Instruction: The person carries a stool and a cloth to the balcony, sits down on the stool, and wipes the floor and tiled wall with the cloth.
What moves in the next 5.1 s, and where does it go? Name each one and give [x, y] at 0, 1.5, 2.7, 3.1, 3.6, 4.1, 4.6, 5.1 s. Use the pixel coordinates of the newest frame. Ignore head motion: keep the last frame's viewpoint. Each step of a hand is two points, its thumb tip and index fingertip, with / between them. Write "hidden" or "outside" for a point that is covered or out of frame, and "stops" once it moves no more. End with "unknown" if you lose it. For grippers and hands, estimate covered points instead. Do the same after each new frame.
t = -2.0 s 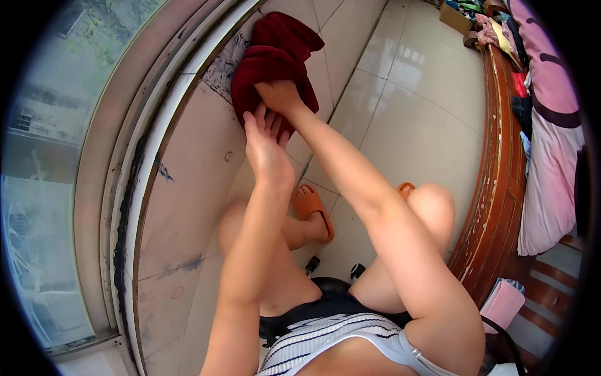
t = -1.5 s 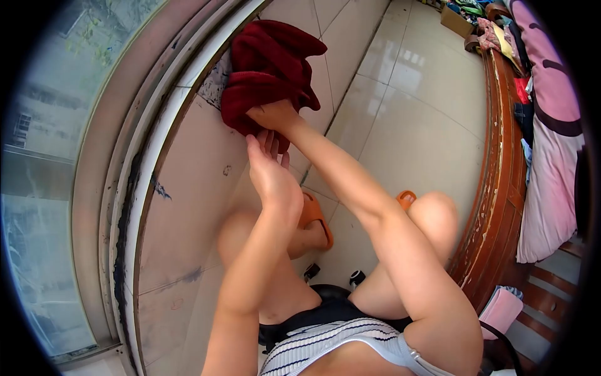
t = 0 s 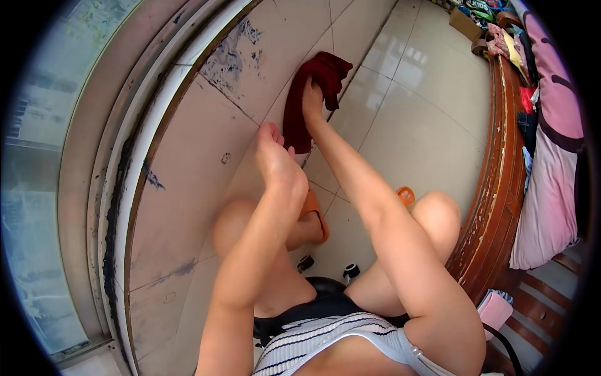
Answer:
dark red cloth: [315, 85] [302, 118] [330, 102] [316, 143] [293, 121] [229, 191] [215, 233] [208, 251]
left hand: [264, 125]/[272, 124] [268, 122]/[280, 118] [263, 118]/[280, 115] [255, 123]/[271, 119] [246, 173]/[261, 160] [206, 255]/[217, 241] [202, 260]/[215, 252] [206, 280]/[219, 266]
right hand: [308, 73]/[301, 81] [283, 113]/[287, 104] [332, 90]/[328, 92] [312, 127]/[306, 130] [279, 118]/[280, 111] [210, 211]/[212, 194] [194, 236]/[205, 218] [197, 266]/[195, 250]

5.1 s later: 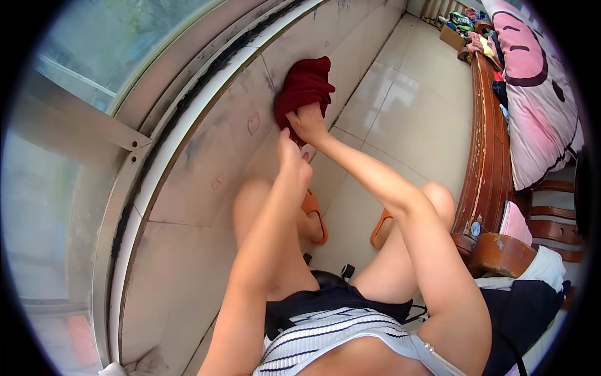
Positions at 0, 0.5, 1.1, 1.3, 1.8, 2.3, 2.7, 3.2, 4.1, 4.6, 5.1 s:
dark red cloth: [303, 90] [319, 70] [331, 59] [320, 105] [326, 95] [317, 111] [333, 112] [313, 145] [306, 135] [264, 140] [238, 189]
left hand: [286, 128]/[292, 130] [281, 117]/[292, 118] [281, 116]/[292, 119] [287, 113]/[296, 117] [286, 114]/[293, 117] [295, 116]/[298, 120] [298, 116]/[301, 123] [296, 118]/[297, 125] [292, 128]/[289, 138] [241, 197]/[251, 189] [225, 231]/[242, 222]
right hand: [282, 110]/[285, 97] [311, 57]/[312, 53] [323, 39]/[323, 36] [314, 90]/[315, 93] [318, 84]/[319, 81] [304, 106]/[306, 103] [336, 99]/[333, 102] [310, 133]/[308, 137] [310, 126]/[306, 134] [230, 168]/[234, 145] [221, 213]/[229, 200]

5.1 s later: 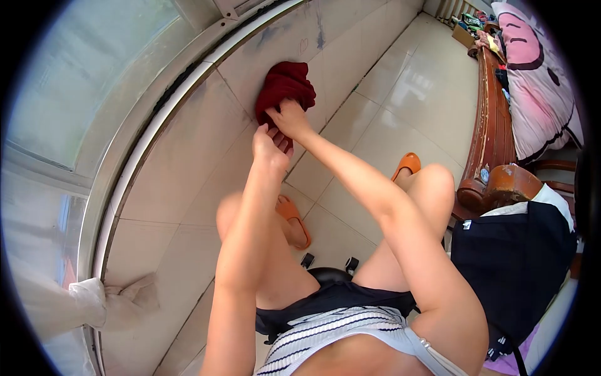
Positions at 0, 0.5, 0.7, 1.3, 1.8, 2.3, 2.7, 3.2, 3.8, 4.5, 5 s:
dark red cloth: [285, 89] [255, 112] [263, 107] [291, 73] [271, 60] [289, 114] [319, 82] [302, 107] [299, 140] [323, 128] [293, 147]
left hand: [265, 125]/[279, 127] [241, 142]/[253, 132] [246, 147]/[255, 140] [246, 127]/[266, 124] [239, 122]/[262, 116] [254, 128]/[261, 136] [267, 121]/[272, 131] [270, 121]/[272, 127] [279, 117]/[281, 126] [279, 110]/[282, 119] [268, 131]/[269, 136]
right hand: [266, 106]/[272, 102] [237, 140]/[246, 132] [253, 144]/[256, 136] [270, 67]/[272, 64] [236, 76]/[241, 69] [278, 109]/[279, 107] [318, 68]/[318, 67] [293, 99]/[298, 93] [295, 129]/[299, 128] [320, 125]/[317, 129] [292, 137]/[290, 140]

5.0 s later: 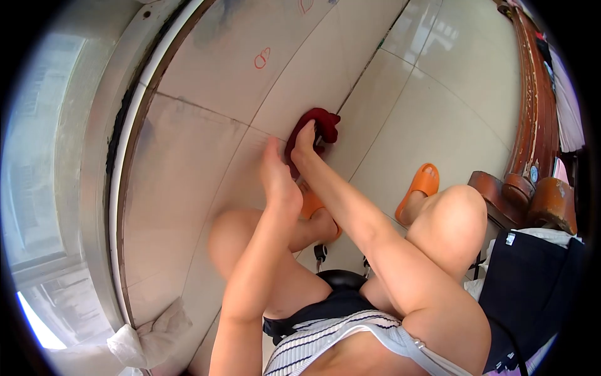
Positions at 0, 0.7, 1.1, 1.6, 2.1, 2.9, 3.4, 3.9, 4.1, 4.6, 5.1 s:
dark red cloth: [313, 129] [271, 204] [285, 295] [284, 264] [289, 318] [230, 289] [212, 283] [187, 214] [173, 236] [239, 177] [224, 161]
left hand: [272, 139]/[277, 138] [204, 205]/[220, 173] [232, 295]/[252, 225] [264, 254]/[275, 233] [268, 352]/[280, 312] [188, 279]/[207, 263] [183, 312]/[215, 288] [202, 245]/[218, 234] [202, 254]/[215, 241] [200, 246]/[216, 235] [195, 248]/[215, 232]
right hand: [310, 118]/[309, 118] [313, 158]/[261, 156] [241, 265]/[239, 263] [276, 271]/[304, 224] [260, 299]/[261, 291] [292, 204]/[291, 194] [243, 260]/[206, 249] [167, 227]/[176, 185] [162, 266]/[159, 236] [222, 171]/[233, 151] [206, 159]/[216, 132]

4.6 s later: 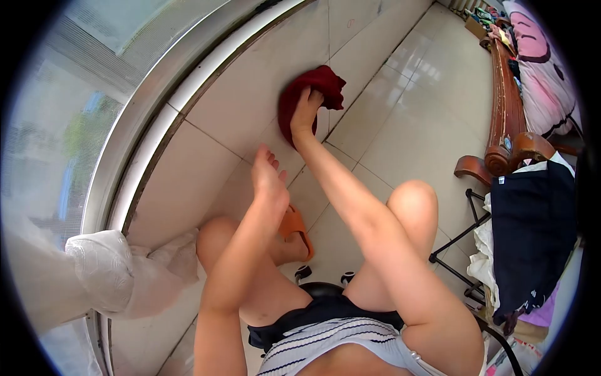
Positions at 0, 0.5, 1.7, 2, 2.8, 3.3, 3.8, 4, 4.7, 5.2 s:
dark red cloth: [309, 97] [319, 68] [330, 82] [345, 93] [279, 100] [293, 156] [320, 108] [324, 120] [305, 163] [293, 142]
left hand: [260, 146]/[269, 150] [256, 145]/[268, 148] [289, 124]/[295, 130] [283, 121]/[290, 128] [249, 160]/[259, 158] [243, 182]/[252, 184] [274, 152]/[279, 156] [269, 150]/[273, 155] [269, 153]/[272, 161] [265, 150]/[276, 159]
right hand: [303, 83]/[308, 78] [314, 56]/[316, 50] [324, 75]/[327, 68] [353, 80]/[349, 79] [256, 103]/[283, 80] [297, 143]/[291, 147] [318, 99]/[319, 98] [333, 105]/[326, 106] [311, 153]/[303, 157] [295, 135]/[293, 137]

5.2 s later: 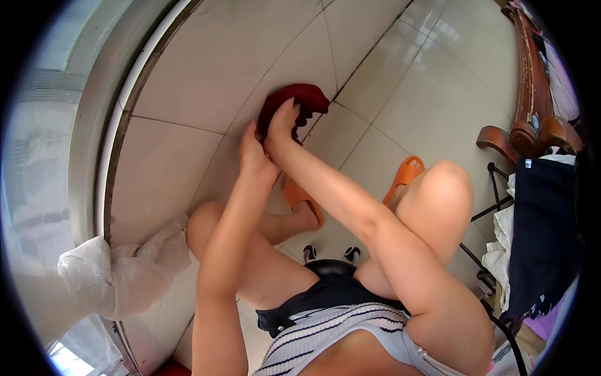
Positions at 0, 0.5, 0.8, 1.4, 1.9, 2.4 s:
dark red cloth: [291, 105] [319, 108] [308, 122] [224, 105] [146, 200] [162, 206]
left hand: [252, 120]/[269, 127] [266, 110]/[274, 117] [261, 111]/[265, 125] [211, 164]/[241, 144] [187, 207]/[196, 179] [192, 232]/[200, 207]
right hand: [292, 98]/[292, 100] [328, 96]/[325, 100] [316, 104]/[308, 108] [210, 104]/[214, 82] [138, 225]/[124, 199] [145, 231]/[135, 198]

